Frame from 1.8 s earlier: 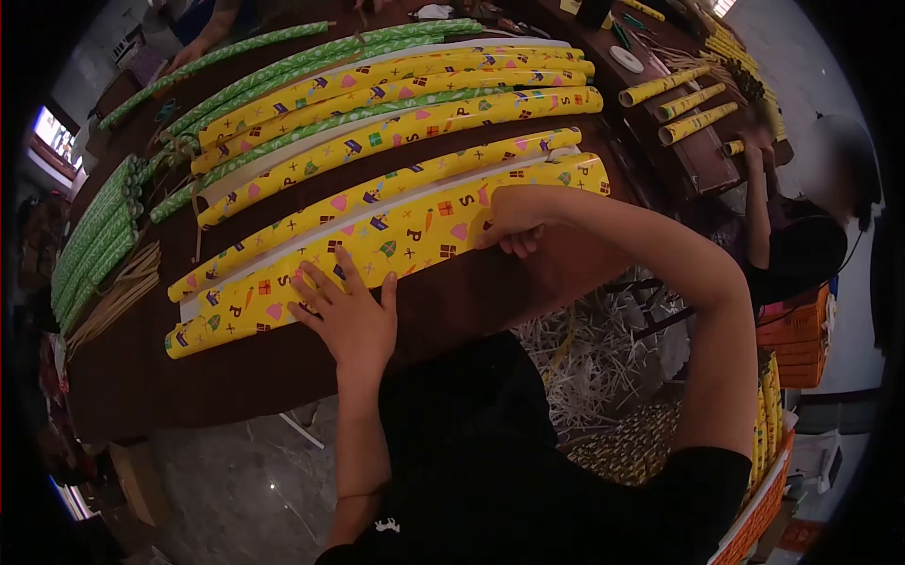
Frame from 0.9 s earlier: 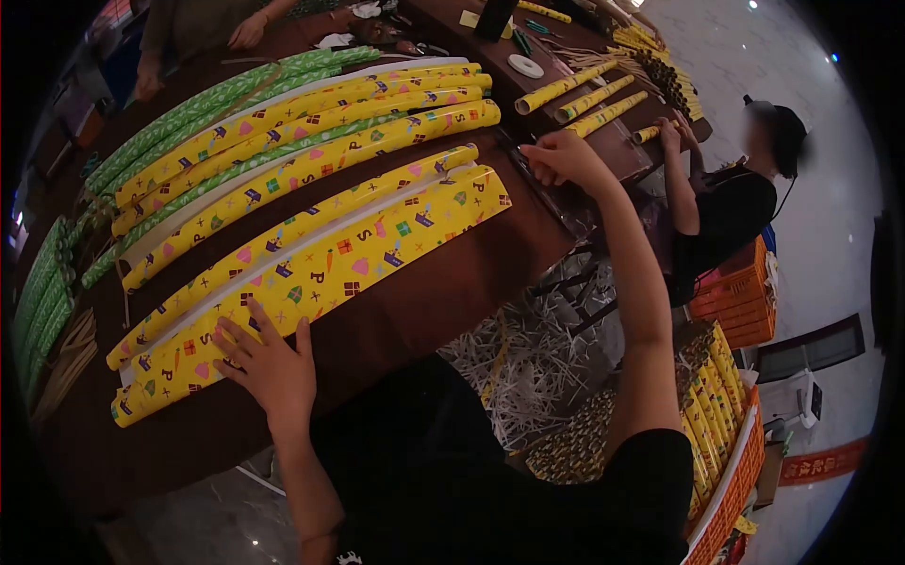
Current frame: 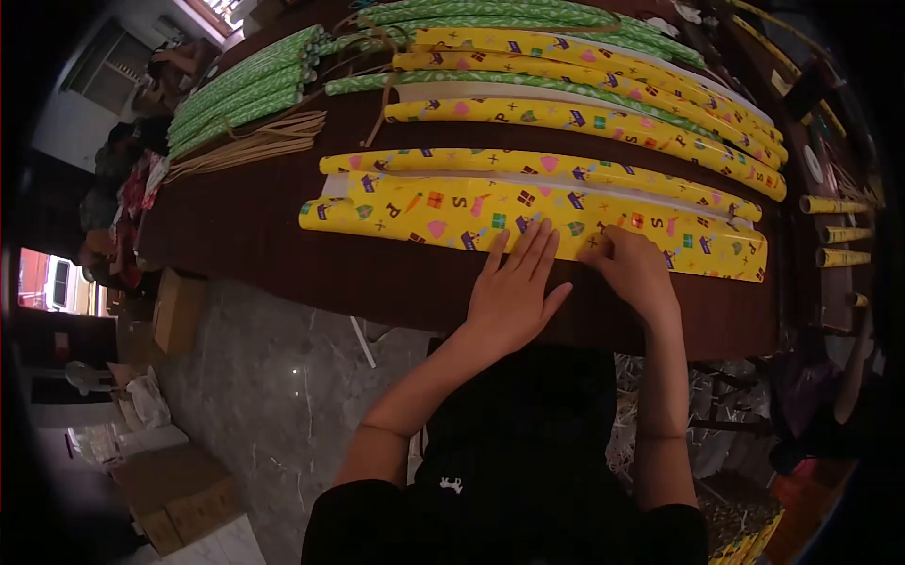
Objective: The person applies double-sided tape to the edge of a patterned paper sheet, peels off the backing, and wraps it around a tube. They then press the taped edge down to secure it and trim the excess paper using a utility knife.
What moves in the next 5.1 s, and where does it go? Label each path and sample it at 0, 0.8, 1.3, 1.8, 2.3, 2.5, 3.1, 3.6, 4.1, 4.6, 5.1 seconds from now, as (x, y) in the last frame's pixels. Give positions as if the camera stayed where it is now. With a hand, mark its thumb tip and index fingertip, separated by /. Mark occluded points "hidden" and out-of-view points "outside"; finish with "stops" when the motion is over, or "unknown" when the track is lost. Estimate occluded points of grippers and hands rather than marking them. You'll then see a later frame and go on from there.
left hand: (560, 280)/(549, 228) (418, 284)/(422, 231) (338, 277)/(343, 225) (342, 274)/(347, 228) (344, 279)/(351, 229) (345, 281)/(352, 230) (345, 290)/(349, 237) (344, 280)/(344, 238) (337, 289)/(335, 249) (343, 291)/(342, 251) (352, 287)/(350, 248)

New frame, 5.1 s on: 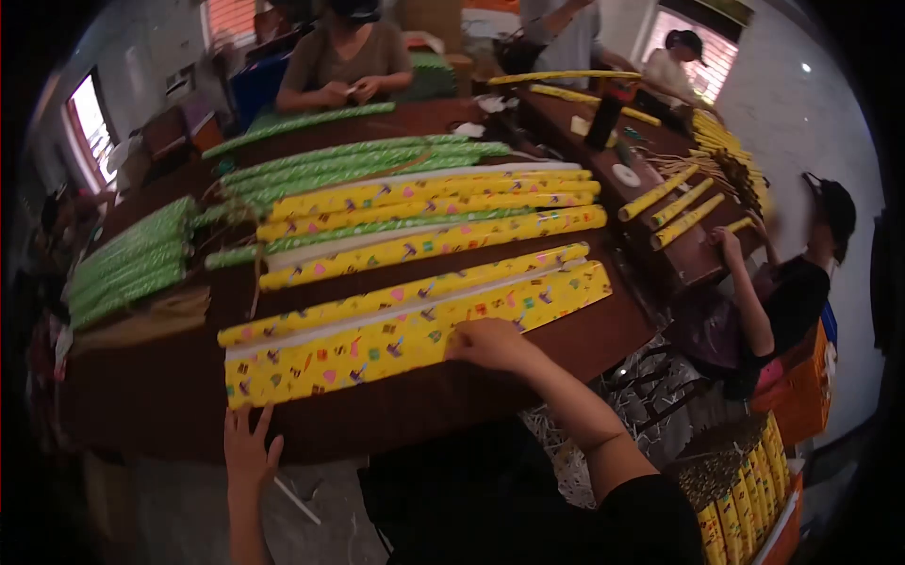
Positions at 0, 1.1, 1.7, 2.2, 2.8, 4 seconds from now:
left hand: (277, 440)/(265, 406) (263, 431)/(244, 406) (267, 434)/(245, 408) (277, 432)/(259, 407) (244, 428)/(231, 404) (417, 396)/(410, 362)

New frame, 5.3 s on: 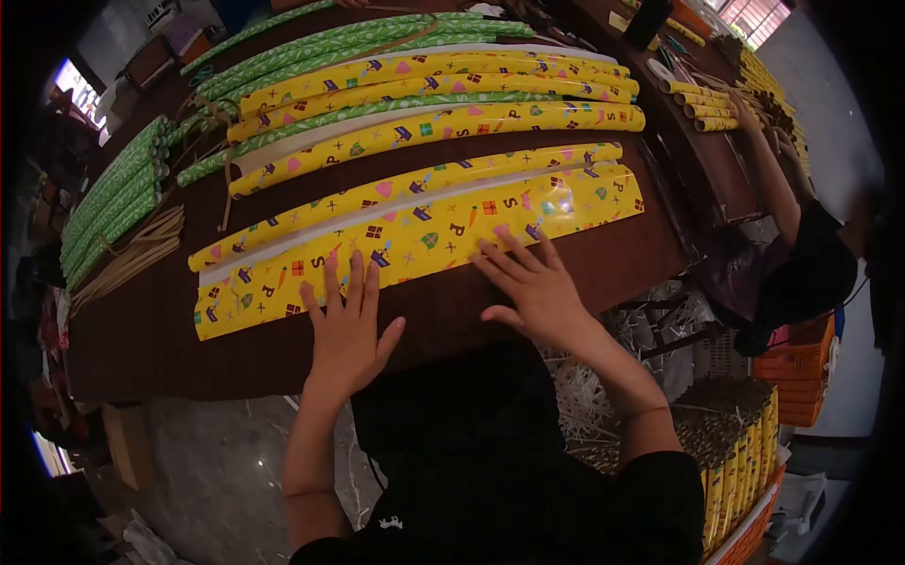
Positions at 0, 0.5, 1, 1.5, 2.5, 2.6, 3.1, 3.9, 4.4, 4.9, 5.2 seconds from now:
right hand: (483, 315)/(480, 256) (642, 224)/(655, 200) (603, 239)/(610, 206) (605, 240)/(617, 205) (570, 262)/(572, 228) (569, 262)/(572, 228) (568, 260)/(574, 229) (566, 263)/(575, 229) (625, 228)/(630, 215) (628, 140)/(582, 120) (668, 68)/(673, 70)

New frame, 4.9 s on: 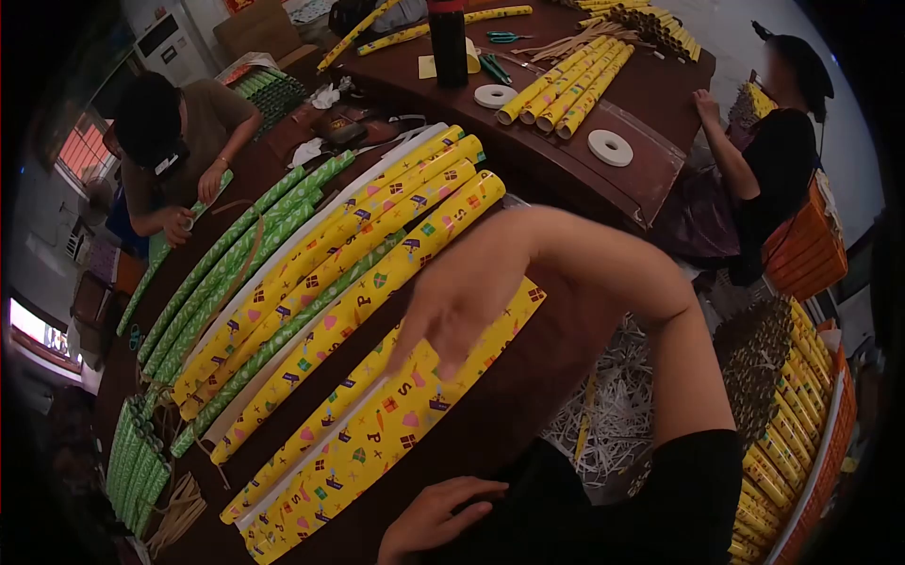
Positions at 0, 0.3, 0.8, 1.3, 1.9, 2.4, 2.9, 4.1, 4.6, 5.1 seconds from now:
green utility knife: (493, 68) (493, 68) (489, 64) (513, 43) (461, 424) (446, 452) (440, 452) (417, 448) (431, 434) (429, 433)
left hand: (483, 491)/(493, 474) (441, 468)/(453, 457) (407, 413)/(423, 403) (400, 416)/(422, 400) (441, 468)/(394, 428) (449, 486)/(462, 454) (443, 485)/(458, 460) unknown
right hand: (427, 355)/(382, 345) (492, 93)/(500, 87) (490, 78)/(508, 71) (541, 43)/(541, 38) (506, 375)/(483, 370) (487, 461)/(484, 409) (465, 498)/(445, 454) (434, 483)/(422, 452) (445, 476)/(437, 443) (443, 474)/(432, 444)

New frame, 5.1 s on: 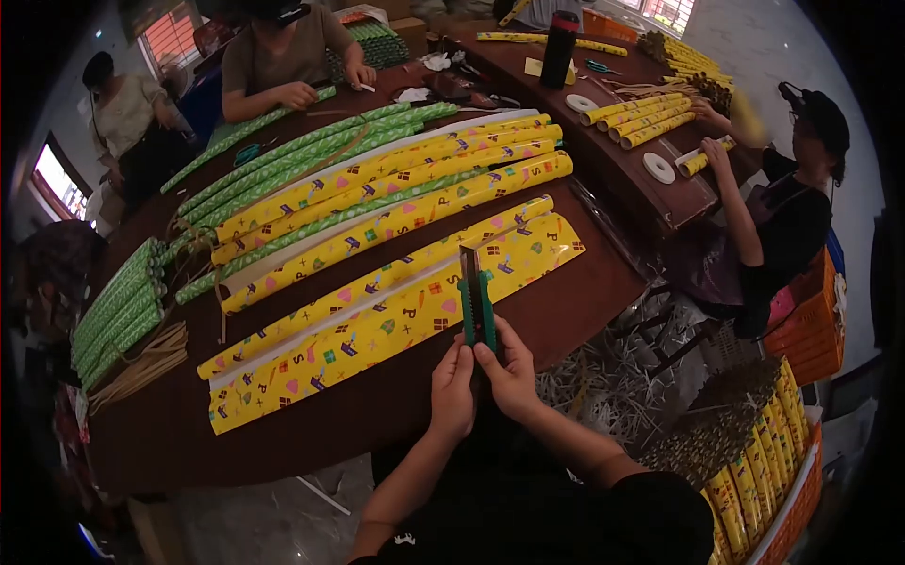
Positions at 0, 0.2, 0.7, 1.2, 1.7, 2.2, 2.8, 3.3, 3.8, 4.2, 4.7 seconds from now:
yellow patterned paper sheet: (394, 314) (394, 314) (394, 314) (394, 314) (394, 314) (394, 314) (394, 314) (394, 314) (404, 302) stops
green utility knife: (477, 302) (493, 304) (619, 259) (622, 251) (621, 248) (621, 245) (621, 249) (617, 250) (621, 253) (576, 258) (559, 264)
left hand: (461, 346)/(477, 329) (478, 353)/(488, 338) (551, 300)/(546, 277) (560, 254)/(562, 231) stops
right hand: (475, 346)/(475, 314) (498, 344)/(493, 315) (629, 277)/(620, 263) (634, 255)/(622, 247) (634, 250)/(622, 247) (634, 247)/(623, 244) (632, 249)/(623, 245) (629, 247)/(619, 243) (632, 259)/(620, 255) (591, 268)/(578, 253) (574, 269)/(565, 264)

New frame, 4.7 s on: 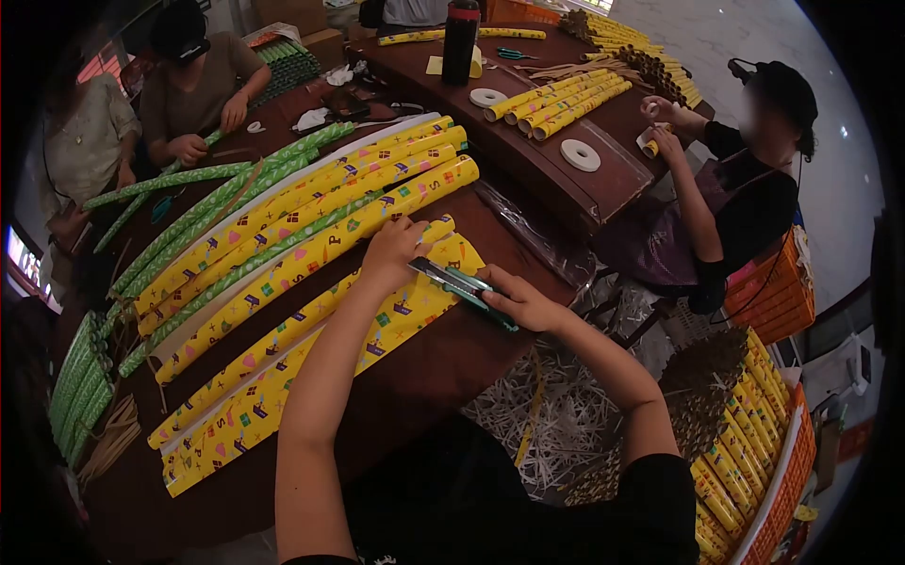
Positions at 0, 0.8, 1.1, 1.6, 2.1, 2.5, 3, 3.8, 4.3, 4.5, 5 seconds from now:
yellow patterned paper sheet: (325, 340) (298, 359) (299, 363) (306, 360) stops
green utility knife: (465, 290) (452, 295) (515, 266) (526, 282) (525, 279) (521, 280) (524, 282) (516, 277) (513, 276) stops
left hand: (427, 246)/(425, 224) (398, 265)/(401, 230) (426, 311)/(435, 284) (443, 303)/(451, 276) (441, 304)/(451, 277) (440, 305)/(450, 276) (440, 307)/(463, 285) unknown
right hand: (482, 294)/(474, 288) (471, 301)/(457, 296) (529, 275)/(518, 270) (544, 282)/(538, 280) (541, 277)/(535, 276) (536, 277)/(526, 276) (538, 277)/(526, 276) (527, 272)/(515, 266) (523, 270)/(509, 265) stops

